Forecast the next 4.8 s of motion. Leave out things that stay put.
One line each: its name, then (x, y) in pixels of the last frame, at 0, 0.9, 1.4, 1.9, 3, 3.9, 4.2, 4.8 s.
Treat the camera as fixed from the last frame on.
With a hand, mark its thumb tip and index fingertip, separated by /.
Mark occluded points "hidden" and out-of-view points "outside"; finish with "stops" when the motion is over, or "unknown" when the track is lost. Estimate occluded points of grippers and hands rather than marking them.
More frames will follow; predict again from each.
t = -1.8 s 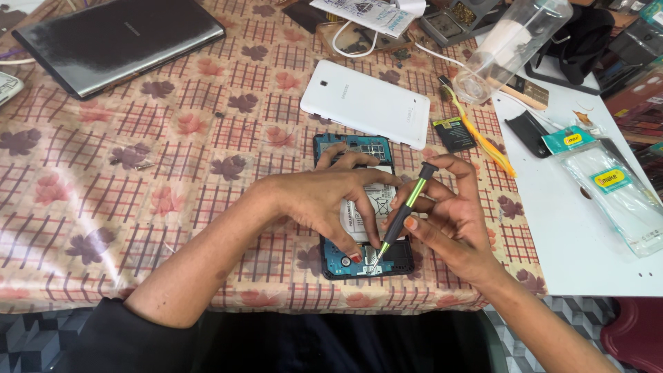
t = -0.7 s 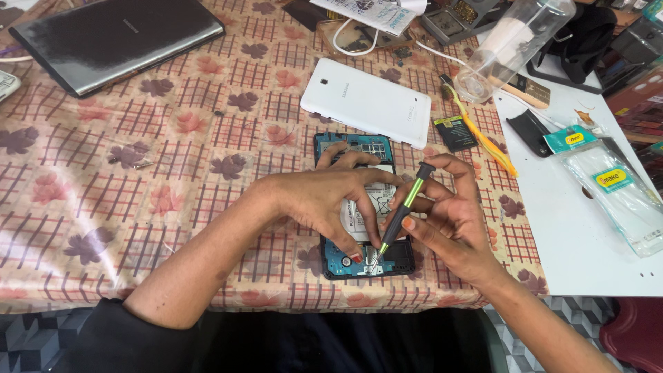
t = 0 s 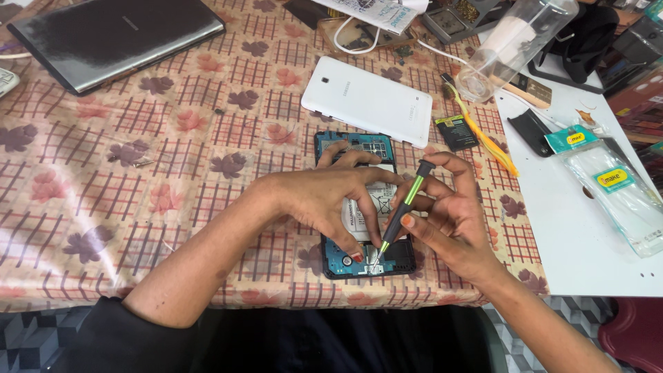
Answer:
black and green precision screwdriver: (403, 209) (402, 224) (405, 255) (399, 251) (423, 80) (403, 94) (389, 99) (403, 97)
left hand: (343, 266)/(367, 244) (342, 266)/(369, 244) (341, 266)/(367, 245) (343, 264)/(369, 243) (354, 158)/(366, 126) (353, 167)/(367, 127) (353, 140)/(361, 136) (349, 136)/(357, 140)
right hand: (405, 219)/(426, 157) (404, 241)/(429, 183) (401, 267)/(423, 231) (385, 282)/(409, 237) (407, 77)/(464, 22) (386, 101)/(431, 49) (385, 113)/(404, 63) (397, 106)/(427, 58)

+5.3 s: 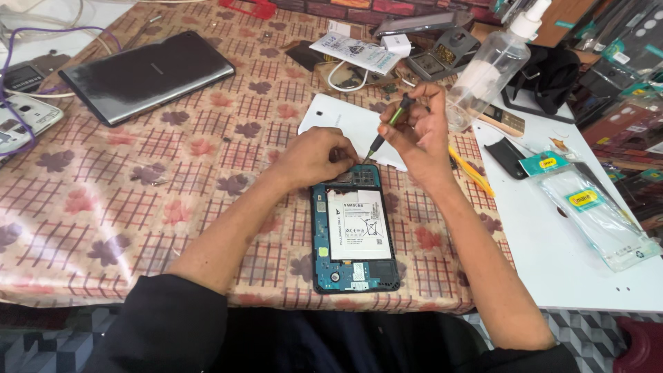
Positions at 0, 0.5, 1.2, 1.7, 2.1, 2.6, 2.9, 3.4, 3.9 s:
black and green precision screwdriver: (388, 126) (390, 124) (405, 117) (419, 110) (406, 121) (412, 121) (432, 115) (438, 119) (351, 236)
left hand: (350, 165)/(353, 160) (354, 164)/(358, 160) (359, 165)/(359, 160) (361, 165)/(366, 158) (353, 153)/(351, 142) (372, 175)/(374, 164) (392, 186)/(395, 174) (395, 192)/(395, 186) (383, 202)/(393, 188)
right hand: (381, 127)/(413, 94) (378, 129)/(412, 96) (408, 118)/(438, 78) (419, 114)/(451, 74) (406, 121)/(437, 81) (412, 121)/(441, 79) (432, 114)/(460, 67) (440, 122)/(466, 74) (357, 259)/(355, 217)

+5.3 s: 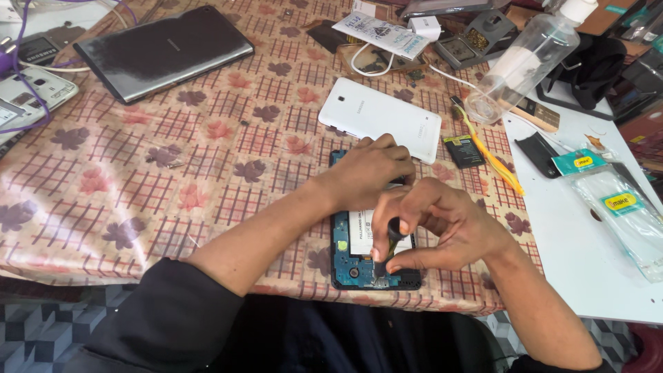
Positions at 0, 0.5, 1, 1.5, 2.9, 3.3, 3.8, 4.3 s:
black and green precision screwdriver: (391, 245) (428, 277) (391, 254) (405, 258) (421, 250) (431, 228) (466, 183) (495, 114)
left hand: (401, 200)/(406, 183) (366, 238)/(409, 193) (346, 240)/(409, 192) (361, 247)/(416, 200) (368, 283)/(402, 270) (366, 283)/(369, 268) (368, 292)/(369, 274) (394, 237)/(396, 224)
right hand: (395, 270)/(409, 236) (426, 278)/(435, 271) (393, 276)/(397, 240) (405, 272)/(417, 243) (417, 272)/(435, 243) (429, 252)/(453, 215) (468, 190)/(514, 133) (517, 114)/(559, 72)

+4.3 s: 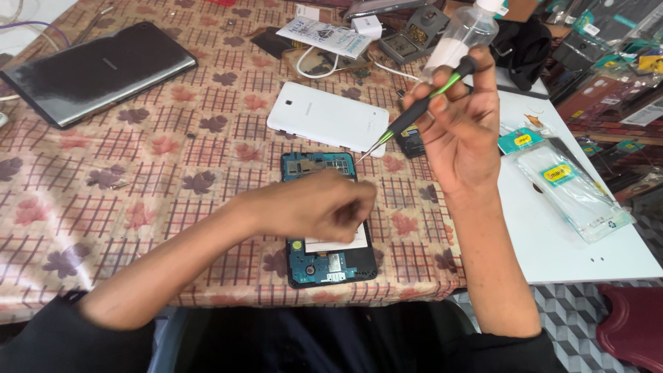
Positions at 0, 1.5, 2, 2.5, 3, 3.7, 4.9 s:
black and green precision screwdriver: (420, 107) (390, 137) (385, 115) (358, 122) (341, 123) stops
left hand: (346, 233)/(346, 221) (307, 177)/(311, 162) (307, 176)/(308, 154) (298, 176)/(303, 152) (292, 177)/(297, 153) stops
right hand: (437, 105)/(469, 63) (385, 136)/(399, 97) (387, 112)/(415, 79) (360, 118)/(390, 93) (342, 118)/(375, 93) (340, 119)/(371, 94) (339, 119)/(370, 93)

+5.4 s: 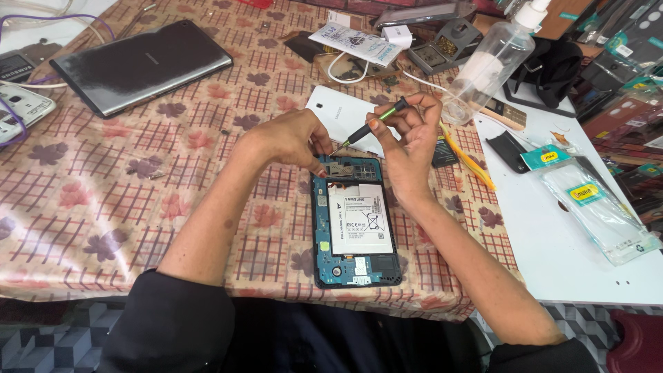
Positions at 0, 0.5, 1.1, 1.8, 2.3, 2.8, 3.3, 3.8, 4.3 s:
black and green precision screwdriver: (370, 126) (366, 126) (351, 118) (345, 122) (358, 121) (364, 117) (456, 140) (437, 149) (442, 147)
left hand: (319, 176)/(325, 152) (319, 176)/(325, 153) (317, 176)/(322, 154) (318, 175)/(322, 153) (313, 181)/(322, 152) (315, 182)/(323, 152) (331, 195)/(360, 149) (337, 261)/(394, 209) (340, 267)/(396, 208)
right hand: (371, 122)/(404, 99) (366, 123)/(400, 99) (352, 117)/(372, 82) (337, 131)/(362, 93) (343, 121)/(378, 86) (357, 125)/(390, 84) (460, 149)/(482, 102) (436, 158)/(457, 111) (443, 153)/(464, 103)

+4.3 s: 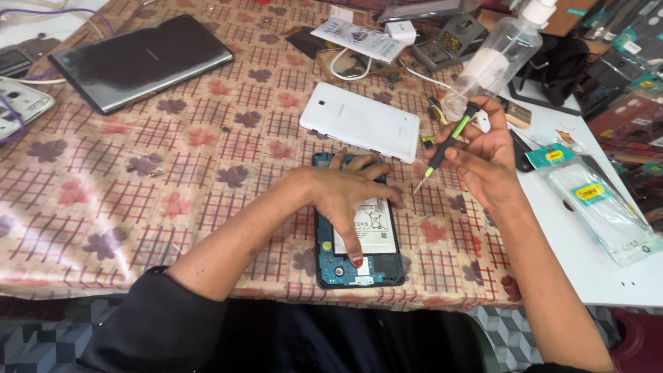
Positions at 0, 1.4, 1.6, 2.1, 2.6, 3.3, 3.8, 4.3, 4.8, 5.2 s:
black and green precision screwdriver: (446, 145) (377, 216) (378, 216) (378, 217) (378, 216) (380, 215) (420, 178) stops
left hand: (342, 267)/(399, 207) (346, 264)/(387, 210) (345, 265)/(393, 205) (346, 265)/(387, 211) (345, 266)/(393, 205) (346, 264)/(391, 205) (365, 249)/(381, 235) (369, 244)/(382, 234) (370, 247)/(381, 237) (367, 247)/(376, 238)
right hand: (448, 151)/(469, 100) (378, 226)/(389, 167) (378, 228)/(388, 167) (378, 226)/(388, 167) (378, 227)/(390, 168) (381, 226)/(393, 166) (418, 186)/(451, 131) (421, 185)/(457, 131) (419, 188)/(455, 134) (416, 189)/(455, 137)

